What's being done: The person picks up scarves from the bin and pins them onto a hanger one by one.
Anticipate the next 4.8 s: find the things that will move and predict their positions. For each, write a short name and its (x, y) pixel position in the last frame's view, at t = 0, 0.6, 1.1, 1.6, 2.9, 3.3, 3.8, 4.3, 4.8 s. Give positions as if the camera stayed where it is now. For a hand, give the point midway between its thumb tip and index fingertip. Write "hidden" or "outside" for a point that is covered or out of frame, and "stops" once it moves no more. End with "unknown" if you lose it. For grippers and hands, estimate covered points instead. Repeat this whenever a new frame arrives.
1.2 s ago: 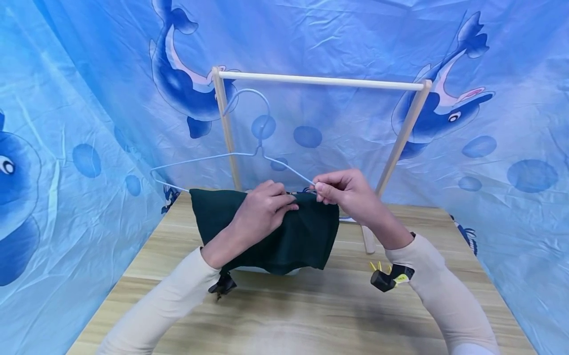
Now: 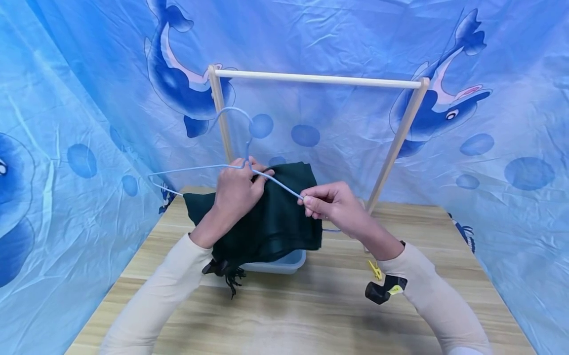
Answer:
light blue wire hanger: (246, 168) (262, 143) (251, 135) (251, 138) (256, 145) (255, 147) (267, 148) (273, 150) (282, 150)
dark green scarf: (259, 219) (262, 227) (261, 226) (262, 225) (264, 230) (266, 228) (275, 232) stops
left hand: (265, 171) (281, 211) (290, 204) (291, 205) (299, 218) (296, 213) (267, 202) (233, 199) (224, 194)
right hand: (297, 203) (308, 181) (307, 169) (306, 171) (307, 176) (308, 177) (315, 177) (324, 178) (328, 181)

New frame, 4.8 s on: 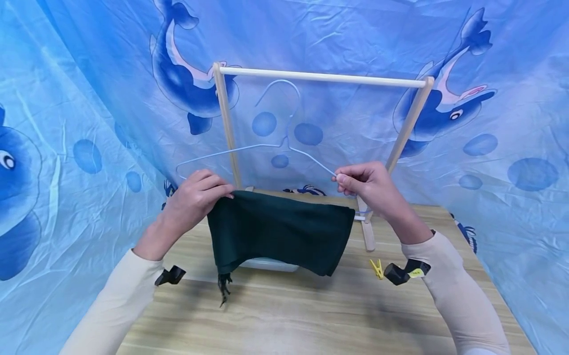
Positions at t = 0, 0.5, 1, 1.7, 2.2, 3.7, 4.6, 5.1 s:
light blue wire hanger: (285, 148) (283, 152) (284, 150) (280, 154) (278, 156) (273, 154) (267, 150) (267, 151)
dark green scarf: (279, 231) (282, 230) (281, 230) (278, 229) (277, 231) (272, 231) (269, 226) (268, 227)
left hand: (227, 192) (230, 200) (229, 205) (211, 178) (223, 167) (209, 174) (203, 170) (203, 170)
right hand: (331, 179) (333, 178) (332, 172) (328, 174) (325, 175) (324, 172) (386, 192) (393, 228)

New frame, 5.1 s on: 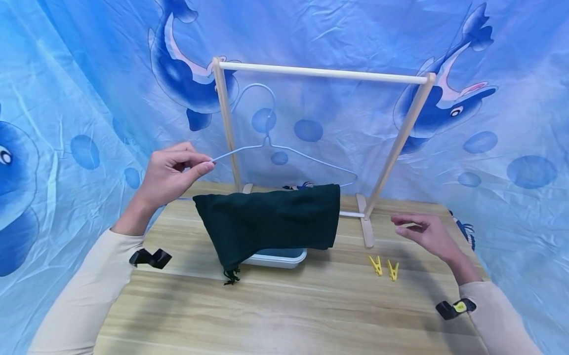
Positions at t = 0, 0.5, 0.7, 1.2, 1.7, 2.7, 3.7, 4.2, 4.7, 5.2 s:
light blue wire hanger: (268, 147) (267, 149) (267, 149) (267, 149) (267, 150) (270, 148) (271, 143) (275, 141) (279, 141) (281, 141)
yellow clothespin: (393, 270) (393, 270) (393, 270) (393, 270) (393, 269) (390, 242) (364, 189) (315, 179) (258, 179) (230, 185)
left hand: (203, 167) (203, 168) (203, 170) (204, 169) (203, 171) (205, 168) (208, 164) (213, 162) (217, 162) (219, 162)
right hand: (393, 225) (391, 253) (392, 261) (386, 268) (388, 272) (390, 246) (370, 190) (317, 174) (257, 179) (227, 185)

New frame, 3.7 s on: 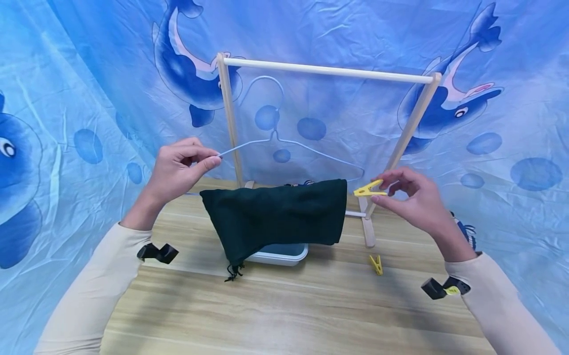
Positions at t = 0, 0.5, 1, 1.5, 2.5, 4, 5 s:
light blue wire hanger: (275, 141) (279, 139) (283, 139) (284, 139) (287, 139) (286, 143) (279, 140)
yellow clothespin: (369, 189) (321, 177) (264, 178) (236, 182) (223, 188) (219, 188) (211, 186)
left hand: (212, 161) (216, 159) (220, 159) (222, 159) (225, 160) (225, 161) (216, 159)
right hand: (374, 190) (321, 173) (261, 177) (230, 183) (215, 184) (223, 185) (333, 189)

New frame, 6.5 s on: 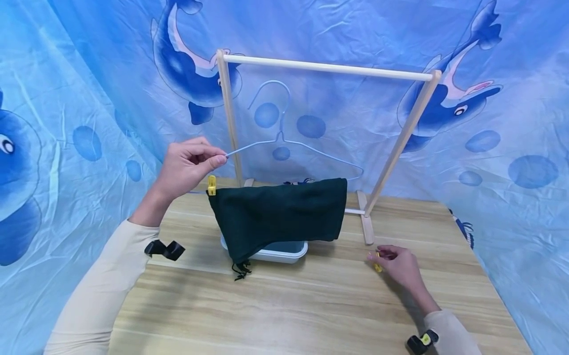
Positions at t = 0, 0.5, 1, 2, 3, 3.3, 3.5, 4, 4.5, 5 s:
light blue wire hanger: (280, 142) (280, 142) (281, 142) (283, 143) (283, 144) (284, 145) (284, 146) (284, 146) (285, 147) (287, 152)
yellow clothespin: (377, 262) (375, 261) (376, 256) (387, 229) (377, 186) (371, 180) (365, 179) (350, 182) (345, 183) (344, 188)
right hand: (370, 254) (366, 256) (366, 256) (382, 227) (379, 186) (375, 180) (369, 177) (355, 178) (349, 179) (344, 186)

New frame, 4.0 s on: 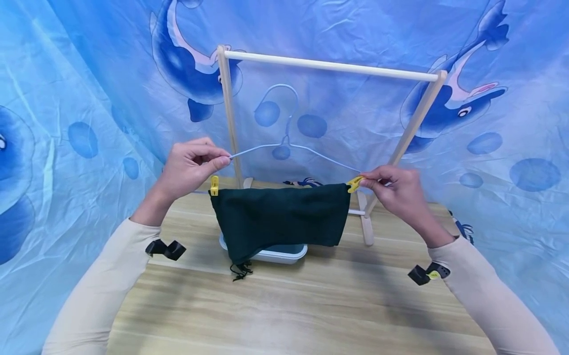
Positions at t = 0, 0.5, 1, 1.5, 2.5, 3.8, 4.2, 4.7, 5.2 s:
light blue wire hanger: (286, 146) (287, 147) (289, 152) (288, 151) (287, 152) (294, 151) (298, 150) (309, 147) (330, 144)
dark green scarf: (280, 219) (280, 220) (278, 222) (278, 223) (279, 223) (287, 227) (293, 227) (301, 225) (317, 225)
yellow clothespin: (214, 185) (214, 185) (215, 187) (215, 188) (215, 188) (220, 190) (226, 190) (234, 183) (250, 181)
yellow clothespin: (355, 184) (350, 185) (348, 190) (347, 187) (348, 188) (357, 192) (363, 193) (373, 192) (396, 196)
left hand: (221, 161) (221, 161) (223, 164) (223, 165) (223, 165) (230, 166) (236, 166) (227, 149) (216, 133)
right hand: (358, 180) (352, 180) (347, 188) (345, 187) (335, 159) (323, 166) (329, 164) (340, 161) (362, 160)

